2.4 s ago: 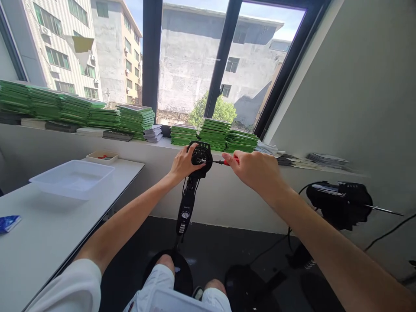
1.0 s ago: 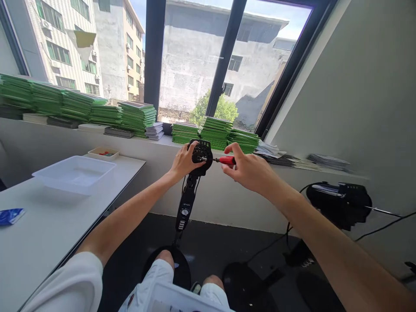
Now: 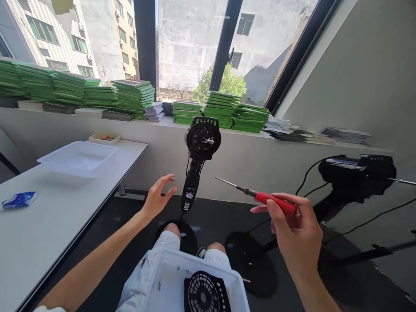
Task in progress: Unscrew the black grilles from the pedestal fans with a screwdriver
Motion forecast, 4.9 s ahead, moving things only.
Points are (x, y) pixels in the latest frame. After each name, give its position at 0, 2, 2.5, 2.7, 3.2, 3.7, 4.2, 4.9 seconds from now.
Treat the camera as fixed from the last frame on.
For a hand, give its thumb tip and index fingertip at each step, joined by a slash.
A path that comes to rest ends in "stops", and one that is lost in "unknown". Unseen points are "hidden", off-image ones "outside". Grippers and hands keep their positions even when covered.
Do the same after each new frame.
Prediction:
red-handled screwdriver: (260, 197) hidden hidden hidden (249, 148) (231, 149) (236, 176) (235, 197)
black pedestal fan: (202, 147) (208, 144) (210, 143) (211, 144) (217, 143) (211, 143) (210, 143) (207, 144)
left hand: (176, 188)/(177, 177) (210, 127)/(210, 127) (215, 126)/(213, 126) (215, 123)/(212, 126) (214, 114)/(213, 119) (208, 111)/(209, 116) (213, 121)/(209, 123) (214, 124)/(211, 126)

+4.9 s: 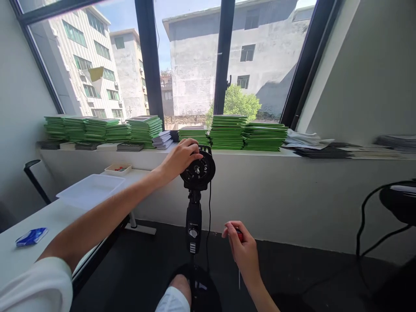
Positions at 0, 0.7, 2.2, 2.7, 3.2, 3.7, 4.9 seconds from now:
red-handled screwdriver: (240, 246) (238, 251) (219, 153) (210, 150) (204, 152) (195, 150) (205, 150)
left hand: (201, 154)/(199, 155) (200, 156)/(198, 156) (191, 155)/(198, 157) (196, 156)/(198, 157) (196, 157)/(199, 156) (198, 157)/(202, 157) (193, 155)/(199, 154)
right hand: (228, 222)/(224, 230) (226, 228)/(224, 237) (229, 127)/(230, 134) (218, 150)/(215, 143) (210, 155)/(204, 151) (197, 154)/(190, 151) (198, 152)/(214, 147)

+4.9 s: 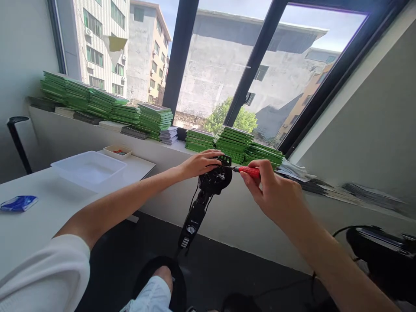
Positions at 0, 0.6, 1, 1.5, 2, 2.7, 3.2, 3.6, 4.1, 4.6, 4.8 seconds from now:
red-handled screwdriver: (244, 172) (241, 168) (238, 169) (241, 166) (244, 162) (240, 164) stops
right hand: (242, 174)/(250, 169) (237, 166)/(251, 167) (234, 171)/(244, 166) (235, 166)/(245, 162) (238, 161)/(247, 159) (237, 167)/(244, 160) (233, 164)/(244, 163) (234, 167)/(240, 160) (235, 161)/(250, 163) (238, 164)/(249, 164) (234, 167)/(243, 161)

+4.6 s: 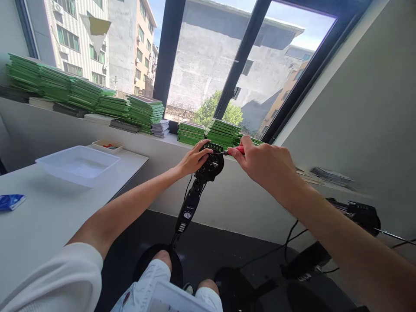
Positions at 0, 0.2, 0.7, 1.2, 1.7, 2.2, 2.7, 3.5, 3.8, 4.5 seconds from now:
red-handled screwdriver: (235, 151) (233, 152) (234, 152) (235, 152) (235, 149) (235, 152) (231, 149) (233, 152) (230, 150) (261, 186)
left hand: (208, 154)/(213, 153) (207, 154)/(213, 153) (208, 154)/(213, 153) (207, 153)/(212, 152) (208, 154)/(213, 153) (208, 153)/(213, 152) (208, 152)/(213, 151) (209, 153)/(213, 153) (208, 153)/(213, 151) (203, 152)/(207, 145)
right hand: (233, 150)/(241, 149) (229, 152)/(236, 148) (230, 152)/(237, 149) (231, 148)/(240, 151) (232, 147)/(241, 150) (231, 149)/(236, 148) (227, 148)/(233, 147) (229, 147)/(241, 150) (227, 154)/(234, 148) (266, 187)/(276, 185)

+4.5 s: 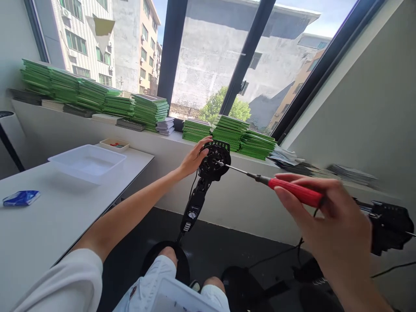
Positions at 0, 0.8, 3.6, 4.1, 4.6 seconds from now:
red-handled screwdriver: (273, 183) outside hidden (278, 221) (239, 164)
black pedestal fan: (213, 168) (202, 156) (212, 168) (216, 168) (216, 170)
left hand: (208, 148)/(213, 141) outside (214, 162)/(214, 161) stops
right hand: (279, 184)/(289, 183) outside unknown

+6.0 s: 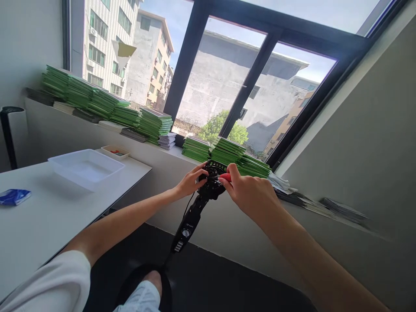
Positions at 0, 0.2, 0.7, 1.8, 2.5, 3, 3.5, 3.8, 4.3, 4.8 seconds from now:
red-handled screwdriver: (224, 177) (223, 178) (227, 176) (230, 179) (232, 180) (231, 180) (230, 179) (230, 178) (224, 178) (221, 179)
left hand: (206, 179)/(209, 176) (206, 179)/(209, 177) (208, 173)/(212, 163) (209, 177)/(210, 163) (210, 176)/(211, 165) (207, 178)/(211, 168) (207, 181)/(210, 178) stops

